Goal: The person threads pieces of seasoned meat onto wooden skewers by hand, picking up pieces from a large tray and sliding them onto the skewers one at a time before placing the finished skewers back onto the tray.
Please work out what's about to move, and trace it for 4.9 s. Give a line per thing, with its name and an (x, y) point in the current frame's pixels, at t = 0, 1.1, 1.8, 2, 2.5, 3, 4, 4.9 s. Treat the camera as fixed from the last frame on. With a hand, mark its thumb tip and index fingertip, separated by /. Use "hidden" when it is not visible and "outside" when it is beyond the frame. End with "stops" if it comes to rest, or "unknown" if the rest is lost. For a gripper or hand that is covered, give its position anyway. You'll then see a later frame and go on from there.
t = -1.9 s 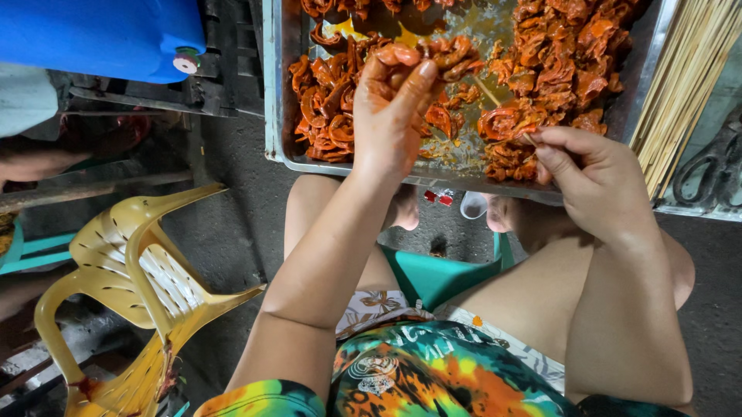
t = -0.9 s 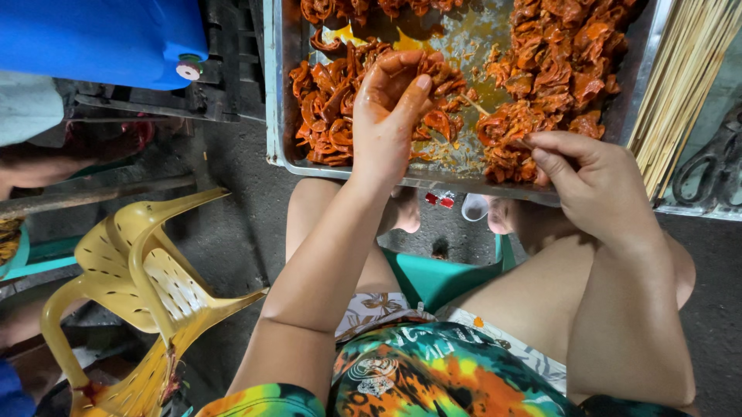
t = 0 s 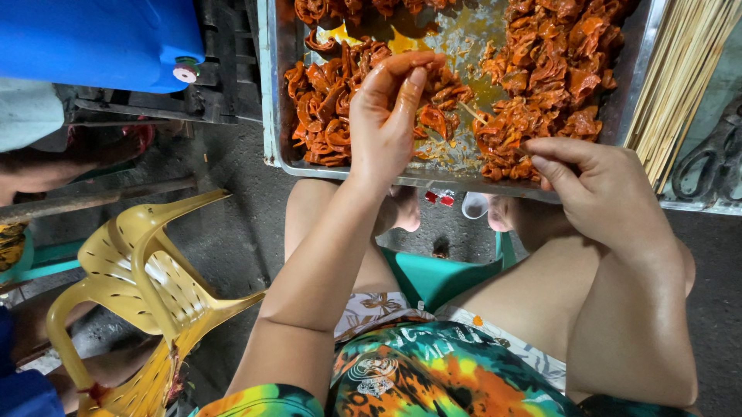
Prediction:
wooden skewer threaded with meat: (496, 131) (505, 96) (497, 102) (504, 103) (509, 91) (486, 106) (461, 121) (476, 114)
left hand: (419, 74)/(428, 60) (400, 107)/(397, 100) (411, 104)/(406, 101) (426, 82)/(407, 73) (412, 76)/(406, 63) (389, 105)/(383, 88) (399, 98)/(402, 80) (364, 148)/(349, 135)
right hand: (542, 161)/(534, 144) (556, 141)/(549, 126) (549, 144)/(542, 129) (555, 143)/(548, 128) (564, 139)/(559, 125) (538, 141)/(534, 125) (515, 156)/(509, 140) (525, 149)/(521, 135)

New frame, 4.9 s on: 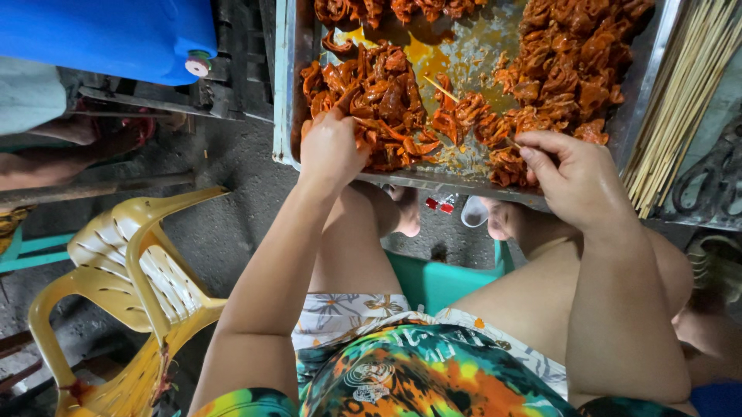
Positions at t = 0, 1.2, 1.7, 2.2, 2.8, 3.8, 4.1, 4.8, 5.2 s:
wooden skewer threaded with meat: (478, 116) (463, 122) (486, 102) (494, 88) (511, 84) (473, 116) (472, 117) (505, 107) (549, 87)
strip of seasoned meat: hidden hidden hidden hidden hidden (415, 68) (416, 68) (453, 67) (509, 39)
left hand: (365, 146)/(351, 132) (402, 101)/(406, 75) (338, 124)/(351, 104) (354, 111)/(358, 102) (365, 98)/(366, 80) (407, 80)/(420, 69) (420, 86)/(424, 65) (452, 99)/(458, 79) (492, 137)/(486, 122)
right hand: (524, 151)/(520, 138) (516, 162)/(510, 145) (541, 146)/(536, 129) (551, 133)/(545, 114) (555, 140)/(554, 118) (528, 161)/(520, 142) (524, 160)/(518, 143) (547, 150)/(540, 134) (592, 140)/(588, 127)

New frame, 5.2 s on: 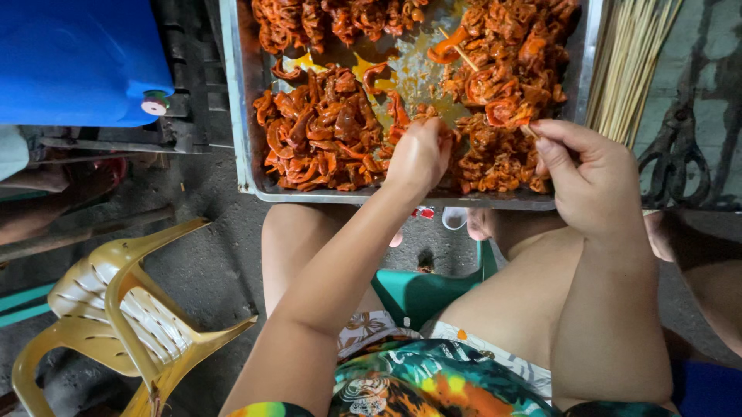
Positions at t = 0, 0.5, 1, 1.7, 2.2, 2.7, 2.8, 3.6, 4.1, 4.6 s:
wooden skewer threaded with meat: (493, 90) (511, 84) (509, 80) (511, 81) (509, 93) (486, 122) (491, 112) (517, 88) (517, 79) (487, 77)
strip of seasoned meat: (446, 47) (465, 41) (465, 37) (467, 37) (463, 48) (436, 86) (443, 78) (472, 44) (476, 35) (440, 29)
left hand: (453, 142)/(445, 127) (442, 133)/(440, 110) (455, 165)/(454, 153) (480, 160)/(475, 145) (402, 118)/(414, 107) (390, 108)/(391, 97) (398, 107)/(400, 96) (483, 160)/(483, 147) (477, 177)/(477, 161) (481, 182)/(484, 174)
right hand: (540, 139)/(535, 126) (552, 137)/(546, 122) (550, 137)/(541, 123) (554, 135)/(547, 120) (559, 142)/(554, 130) (541, 159)/(531, 146) (546, 157)/(536, 141) (565, 137)/(557, 124) (558, 135)/(551, 121) (517, 141)/(517, 128)

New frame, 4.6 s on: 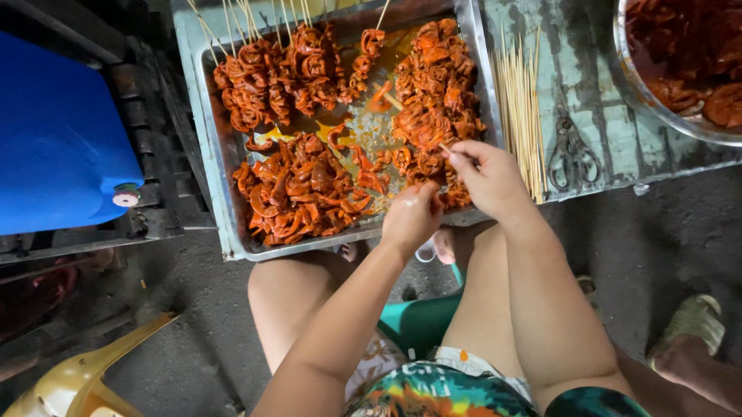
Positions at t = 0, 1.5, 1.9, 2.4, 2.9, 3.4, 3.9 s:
wooden skewer threaded with meat: (420, 123) (498, 103) (496, 101) (460, 120) (416, 152) (415, 159) (413, 165)
wooden skewer threaded with meat: (363, 63) (330, 63) (327, 83) stops
strip of seasoned meat: (380, 97) (491, 51) (484, 49) (433, 83) (355, 133) (357, 134) (361, 139)
left hand: (436, 202)/(436, 195) (363, 71)/(340, 34) (413, 75)/(435, 51) (393, 111)/(384, 95) (351, 144)/(343, 129) (340, 137)/(345, 119) (348, 136)/(348, 126)
right hand: (453, 160)/(450, 153) (498, 150)/(498, 139) (498, 152)/(496, 142) (485, 162)/(482, 154) (460, 183)/(456, 174) (455, 187)/(451, 177) (453, 190)/(450, 179)

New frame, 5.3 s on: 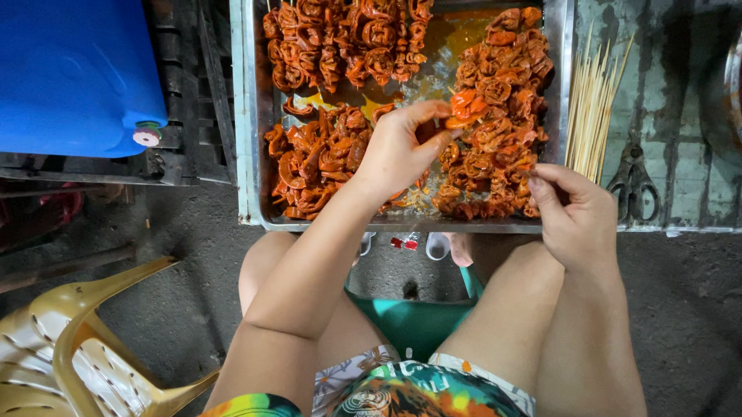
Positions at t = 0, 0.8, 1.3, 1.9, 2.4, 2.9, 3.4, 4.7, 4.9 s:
wooden skewer threaded with meat: (495, 142) (483, 137) (479, 146) (472, 147) (469, 143) (469, 143) (469, 124) (421, 33) (431, 51)
strip of seasoned meat: (465, 109) (445, 102) (444, 117) (439, 117) (436, 109) (437, 115) (451, 89) hidden hidden
left hand: (445, 137)/(445, 114) (413, 92)/(415, 81) (425, 99)/(440, 90) (428, 103)/(436, 99) (457, 128)/(437, 85) (465, 134)/(459, 93) (478, 152)/(461, 106) (465, 197)/(463, 185) (464, 204)/(464, 187)
right hand: (533, 181)/(532, 169) (518, 179)/(519, 167) (520, 184)/(520, 173) (510, 185)/(509, 174) (504, 181)/(503, 170) (502, 183)/(499, 173) (506, 170)/(504, 164) outside (604, 72)/(616, 41)

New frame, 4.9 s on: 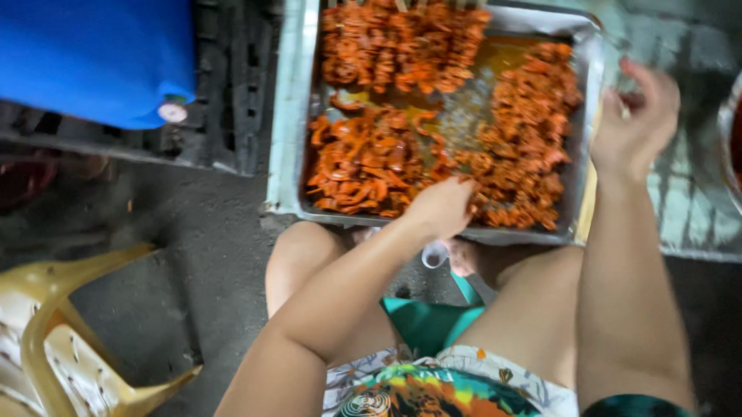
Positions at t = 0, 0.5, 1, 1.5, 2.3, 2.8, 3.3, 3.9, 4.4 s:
bare wooden skewer: hidden hidden (614, 123) (595, 156) (497, 119) (497, 111) (503, 110) (504, 107) (497, 110)
left hand: (472, 208)/(471, 192) (467, 219)/(470, 201) (397, 152)/(411, 143) (421, 133)/(415, 127) (405, 134)/(407, 131) (402, 155)/(397, 143) (408, 150)/(410, 138) (391, 149)/(379, 132) (398, 140)/(390, 127)
right hand: (607, 99)/(622, 73) (586, 176)/(598, 172) (619, 169)/(615, 169) (589, 160)/(584, 155) (514, 181)/(502, 174) (514, 169)/(504, 170) (519, 167)/(506, 169) (517, 165)/(506, 166) (511, 164)/(501, 167)

